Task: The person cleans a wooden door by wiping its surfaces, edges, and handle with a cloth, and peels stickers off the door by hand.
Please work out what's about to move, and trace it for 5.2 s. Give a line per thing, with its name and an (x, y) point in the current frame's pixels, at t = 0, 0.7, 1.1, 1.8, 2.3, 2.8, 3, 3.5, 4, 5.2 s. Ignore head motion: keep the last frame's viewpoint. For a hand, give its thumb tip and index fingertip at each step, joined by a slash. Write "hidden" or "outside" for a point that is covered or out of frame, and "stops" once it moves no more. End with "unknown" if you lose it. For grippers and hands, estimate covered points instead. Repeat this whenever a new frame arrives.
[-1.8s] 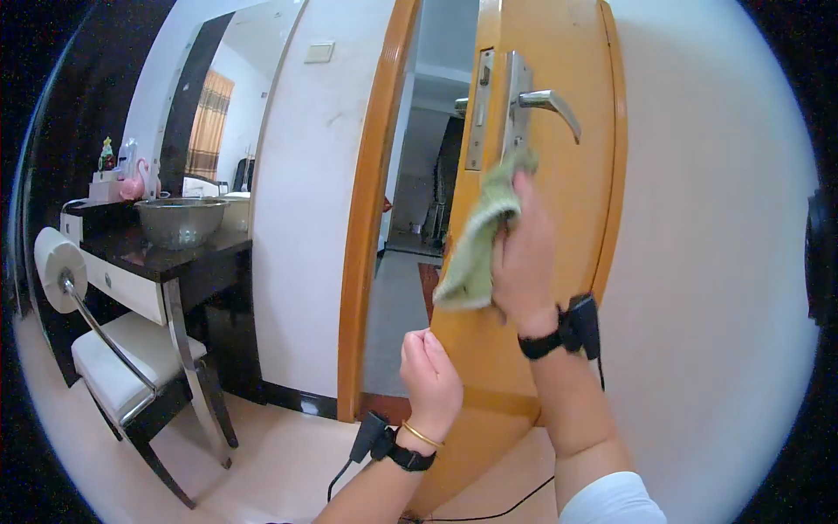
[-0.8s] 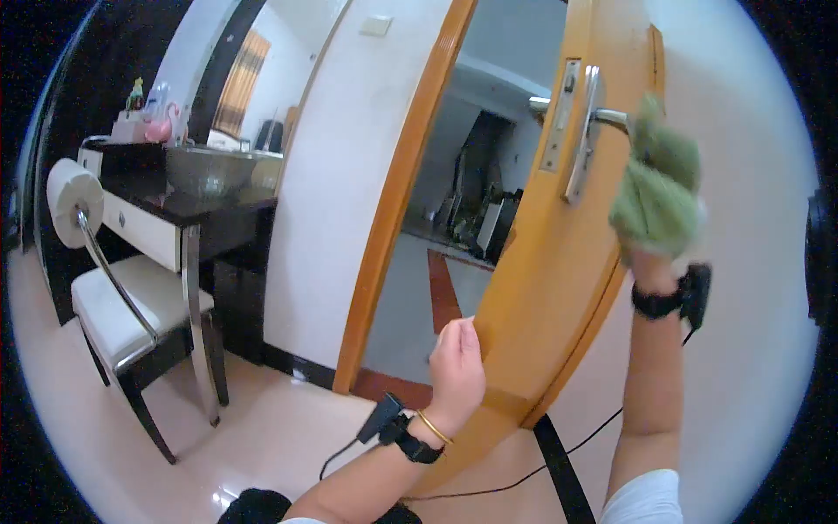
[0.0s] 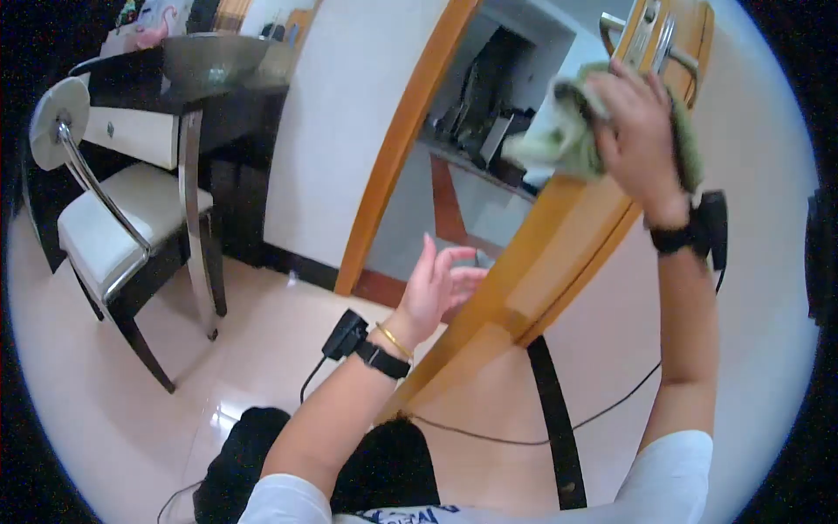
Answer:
green cleaning cloth: (576, 131) (508, 331) (585, 189) (585, 165) (598, 156) (679, 27) outside outside (621, 69) (486, 185)
wooden door with metal handle: (583, 210) (624, 203) (612, 219) (585, 209) (621, 151) (643, 142) (647, 135) (639, 140) (633, 153) (580, 220)
left hand: (425, 234)/(476, 253) (509, 233)/(513, 237) (503, 221)/(522, 234) (484, 208)/(510, 215) (503, 233)/(503, 223) (559, 260)/(547, 214) (550, 265)/(537, 215) (547, 267)/(532, 218) (548, 264)/(534, 216) (532, 188)/(523, 161)
right hand: (606, 117)/(596, 84) (509, 329)/(531, 316) (603, 178)/(626, 162) (605, 155)/(616, 147) (611, 143)/(610, 132) unknown

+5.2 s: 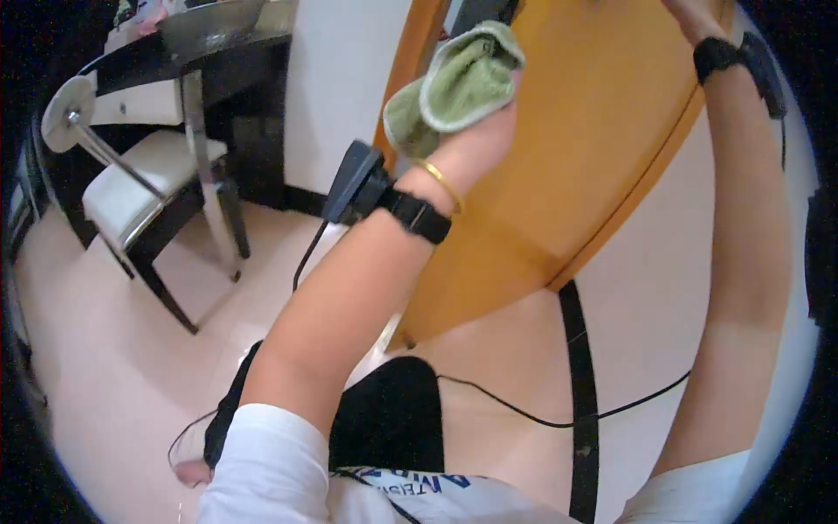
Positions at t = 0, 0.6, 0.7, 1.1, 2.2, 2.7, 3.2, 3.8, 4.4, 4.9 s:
green cleaning cloth: (458, 86) (495, 102) (516, 123) (643, 267) (679, 22) hidden (715, 64) hidden hidden (742, 131)
wooden door with metal handle: (583, 131) (604, 118) (621, 114) (731, 110) (735, 183) (753, 202) (754, 194) (747, 215) (729, 237) (731, 25)
left hand: (511, 87)/(497, 60) (554, 109)/(536, 85) (570, 128)/(557, 104) (687, 286)/(684, 250) (716, 32)/outside unknown

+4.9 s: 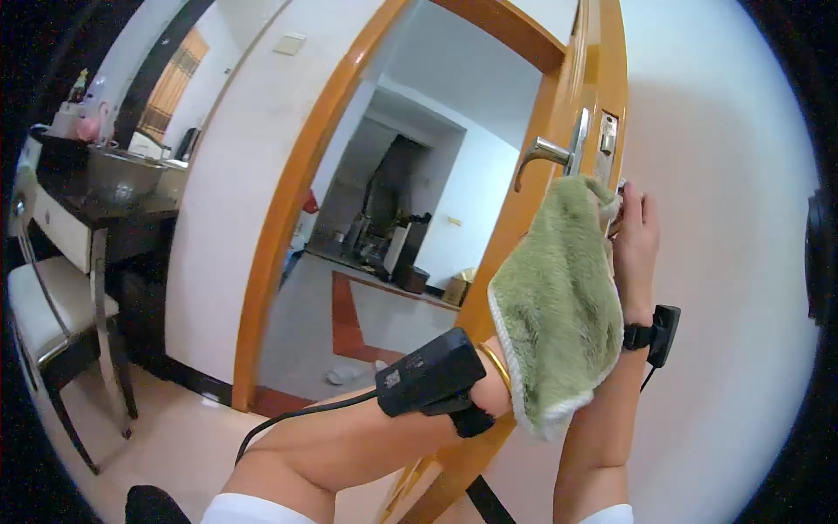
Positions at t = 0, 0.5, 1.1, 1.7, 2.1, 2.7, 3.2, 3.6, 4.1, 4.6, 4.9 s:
green cleaning cloth: (560, 301) (357, 235) (307, 215) (270, 196) (260, 194) (270, 209) (280, 223) (342, 199) (437, 146) (441, 80) (403, 73)
wooden door with metal handle: (570, 164) (447, 240) (392, 261) (363, 308) (375, 286) (381, 251) (389, 212) (417, 135) (425, 121) (417, 127) (417, 127)
left hand: (526, 302)/(517, 262) (375, 204)/(367, 188) (300, 188)/(305, 195) (273, 181)/(271, 186) (271, 176)/(267, 181) unknown
right hand: (634, 184)/(621, 196) (457, 137)/(470, 136) outside outside outside unknown

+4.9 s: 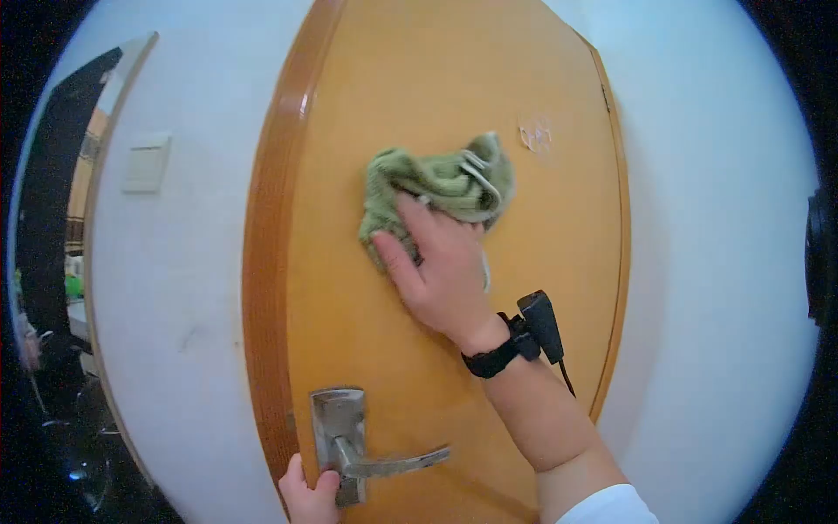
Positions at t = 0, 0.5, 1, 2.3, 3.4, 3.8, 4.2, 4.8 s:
green cleaning cloth: (436, 194) (526, 333) (619, 339) (644, 290) (632, 156) (630, 163) (629, 174) (624, 174)
wooden door with metal handle: (471, 288) (457, 289) (474, 318) (485, 338) (511, 263) (587, 224) stops
pale pink sticker: (536, 135) (536, 135) (536, 135) (536, 135) (536, 135) (536, 135) (573, 197) (586, 194)
left hand: (332, 469)/(323, 455) (296, 452)/(291, 445) (263, 410)/(280, 418) (414, 483)/(397, 485) (381, 337)/(363, 334) (623, 195)/(609, 192) (602, 184)/(594, 192) (616, 184)/(610, 181)
right hand: (389, 236)/(406, 197) (493, 351)/(503, 329) (610, 334)/(615, 334) (623, 298)/(628, 291) (635, 150)/(623, 150) (628, 155)/(619, 154) (627, 169)/(618, 166) (623, 174)/(614, 168)

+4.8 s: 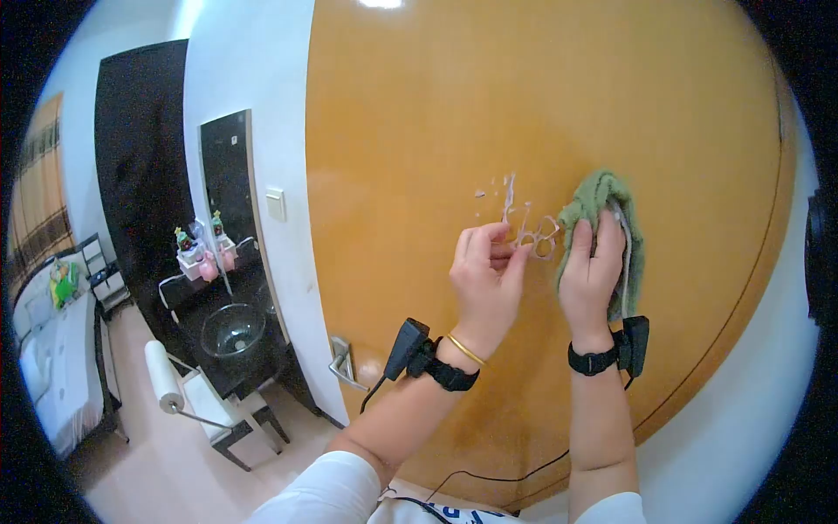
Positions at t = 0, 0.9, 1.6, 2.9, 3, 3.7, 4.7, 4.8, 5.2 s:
green cleaning cloth: (602, 220) (593, 222) (597, 223) (598, 225) (597, 225) (571, 200) (439, 284) (474, 269) (507, 225)
pale pink sticker: (522, 229) (533, 229) (518, 208) (439, 186) (434, 201) (420, 316) (389, 333) (394, 335) (407, 343)
left hand: (527, 240)/(513, 233) (511, 218)/(500, 210) (501, 206)/(495, 198) (437, 189)/(438, 182) (433, 199)/(435, 193) (399, 256)/(390, 288) (371, 277)/(362, 302) (377, 280)/(367, 305) (395, 288)/(384, 313)
right hand: (583, 221)/(592, 203) (581, 216)/(594, 204) (581, 216)/(590, 204) (577, 217)/(589, 205) (578, 216)/(589, 204) (525, 190)/(531, 190) (431, 290)/(437, 282) (479, 245)/(490, 242) (504, 222)/(523, 189)

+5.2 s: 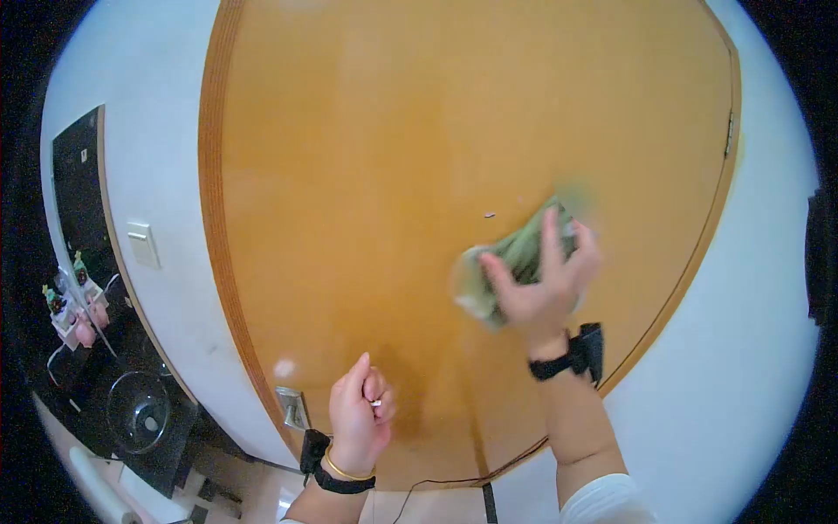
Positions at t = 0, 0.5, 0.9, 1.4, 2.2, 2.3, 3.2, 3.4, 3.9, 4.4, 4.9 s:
green cleaning cloth: (519, 259) (522, 234) (475, 184) (554, 221) (505, 212) (457, 252) (461, 270) (524, 228) (548, 224) (517, 379) (519, 434)
pale pink sticker: (376, 403) (371, 397) (325, 392) (328, 391) (374, 399) (378, 400) (356, 414) (351, 414) (367, 408) (443, 271) (470, 223)
left hand: (361, 357)/(363, 396) (351, 349)/(355, 387) (303, 349)/(311, 383) (308, 341)/(311, 381) (352, 352)/(359, 388) (357, 351)/(363, 390) (331, 366)/(339, 405) (327, 363)/(337, 405) (345, 359)/(353, 399) (473, 244)/(463, 254) (497, 207)/(475, 217)
right hand: (507, 254)/(544, 217) (536, 242)/(528, 215) (488, 179)/(478, 141) (561, 222)/(564, 197) (515, 208)/(518, 171) (463, 256)/(459, 224) (468, 264)/(459, 239) (513, 224)/(517, 198) (541, 218)/(545, 192) (531, 367)/(535, 350) (529, 422)/(529, 410)

